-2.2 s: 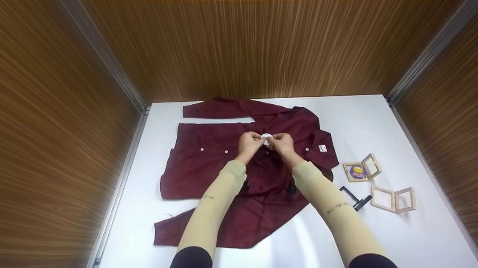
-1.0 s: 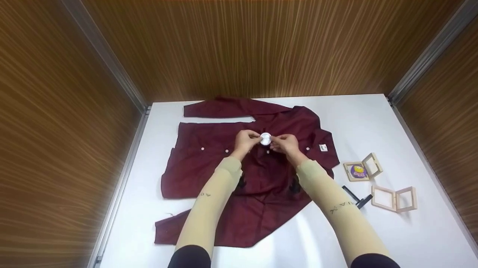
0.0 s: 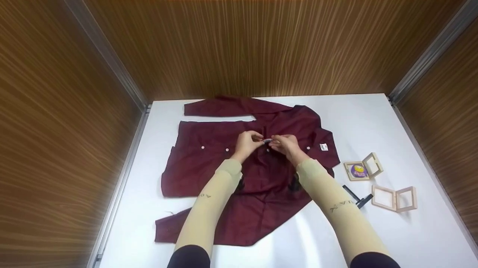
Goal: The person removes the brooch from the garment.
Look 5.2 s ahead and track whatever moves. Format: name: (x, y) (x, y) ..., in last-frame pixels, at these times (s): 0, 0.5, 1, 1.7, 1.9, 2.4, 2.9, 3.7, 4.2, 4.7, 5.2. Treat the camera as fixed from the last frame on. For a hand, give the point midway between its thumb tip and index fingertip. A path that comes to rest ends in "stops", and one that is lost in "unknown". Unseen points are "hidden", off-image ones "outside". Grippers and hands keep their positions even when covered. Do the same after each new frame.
round orange and yellow brooch: (267, 141) (265, 139) (265, 140) (266, 138) (266, 138) (268, 138) (273, 139) (283, 139) (292, 139) (299, 140) (307, 140)
left hand: (267, 138) (266, 137) (265, 136) (265, 135) (265, 135) (266, 135) (271, 136) (277, 137) (281, 138) (284, 139) (289, 140)
right hand: (277, 136) (275, 137) (274, 138) (274, 138) (275, 139) (277, 139) (282, 139) (293, 139) (301, 140) (308, 140) (316, 141)

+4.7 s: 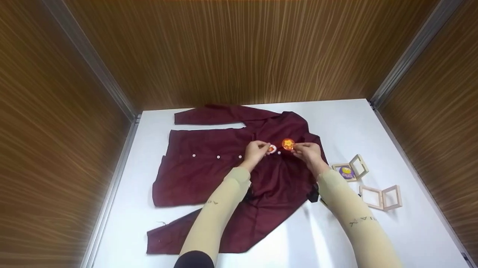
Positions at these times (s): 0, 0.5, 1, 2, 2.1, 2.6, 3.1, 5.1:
round orange and yellow brooch: (288, 144) (296, 144) (303, 145) (323, 146) (324, 147) (333, 152) (345, 157) (371, 179)
left hand: (274, 144) (278, 145) (286, 146) (297, 151) (298, 152) (301, 157) (303, 160) (310, 164)
right hand: (297, 144) (305, 145) (313, 146) (332, 147) (334, 148) (342, 152) (354, 156) (381, 176)

